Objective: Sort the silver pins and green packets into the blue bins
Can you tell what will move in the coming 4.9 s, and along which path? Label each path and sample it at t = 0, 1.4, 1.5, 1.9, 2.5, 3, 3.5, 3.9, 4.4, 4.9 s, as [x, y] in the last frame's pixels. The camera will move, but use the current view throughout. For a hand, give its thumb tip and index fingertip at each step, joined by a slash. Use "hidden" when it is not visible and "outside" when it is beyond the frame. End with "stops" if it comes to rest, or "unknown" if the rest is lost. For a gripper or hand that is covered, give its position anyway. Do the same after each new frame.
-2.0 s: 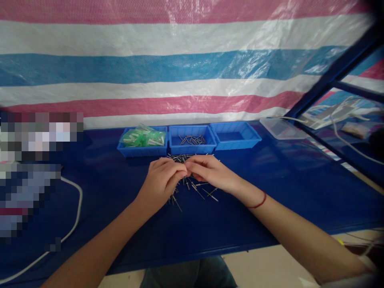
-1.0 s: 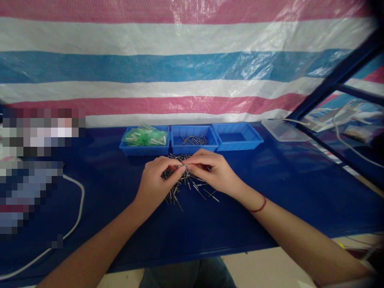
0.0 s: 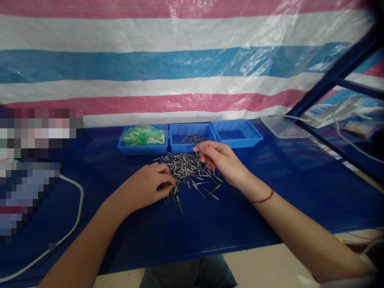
silver pin: hidden hidden hidden [182, 175] [183, 167] [184, 165] [184, 161] hidden hidden hidden
left hand: [171, 187]/[175, 188] [178, 183]/[176, 185] [179, 183]/[176, 185] [179, 181]/[177, 181] [182, 170]/[182, 166] [181, 168]/[183, 167] [179, 167]/[181, 161] [170, 190]/[171, 157] [180, 208]/[175, 162] [189, 208]/[180, 157]
right hand: [200, 146]/[194, 152] [186, 177]/[184, 182] [186, 178]/[183, 182] [185, 181]/[183, 179] [186, 173]/[183, 174] [185, 170]/[183, 170] [190, 165]/[190, 160] [205, 145]/[203, 140] [186, 181]/[183, 182] [183, 184]/[184, 185]

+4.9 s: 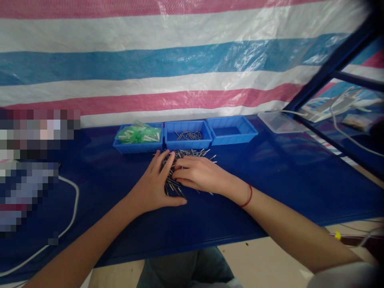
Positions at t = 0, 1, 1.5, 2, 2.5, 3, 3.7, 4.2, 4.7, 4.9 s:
silver pin: hidden [192, 160] [182, 158] [177, 160] [179, 162] hidden hidden hidden hidden hidden
silver pin: hidden hidden hidden hidden hidden hidden [189, 165] [184, 157] [178, 160] [178, 162]
left hand: [184, 204]/[174, 154] [186, 196]/[177, 156] [179, 164]/[176, 151] [174, 164]/[175, 163] [176, 166]/[180, 166] [179, 168]/[185, 165] [178, 169]/[184, 167] [182, 168]/[183, 160] [173, 164]/[174, 161] [175, 165]/[176, 162]
right hand: [177, 181]/[178, 181] [193, 165]/[194, 168] [183, 159]/[182, 161] [177, 163]/[177, 166] [179, 167]/[181, 163] [203, 138]/[199, 134] [191, 166]/[191, 168] [187, 156]/[187, 156] [181, 162]/[182, 167] [179, 169]/[179, 170]

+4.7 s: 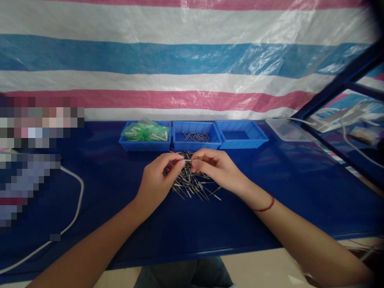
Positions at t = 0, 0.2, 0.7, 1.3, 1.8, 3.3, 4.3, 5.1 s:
left hand: [183, 165]/[183, 162] [184, 167]/[186, 164] [183, 167]/[185, 163] [184, 168]/[186, 161] [188, 172]/[188, 172] [196, 160]/[196, 161] [196, 153]/[196, 149] [196, 156]/[199, 152]
right hand: [191, 164]/[192, 169] [189, 171]/[188, 171] [189, 168]/[192, 164] [194, 161]/[193, 158] [216, 139]/[213, 131] [207, 152]/[202, 156] [201, 152]/[200, 152] [206, 140]/[206, 131]

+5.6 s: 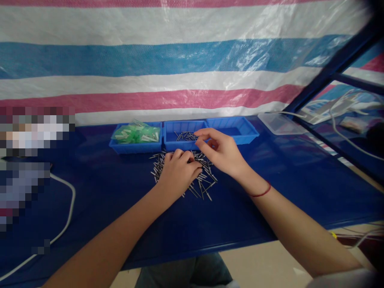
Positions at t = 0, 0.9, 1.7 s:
left hand: [201, 170]/[200, 168] [186, 155]/[185, 149] [184, 152]/[186, 149]
right hand: [199, 143]/[195, 136] [188, 150]/[188, 156] [187, 153]/[187, 154]

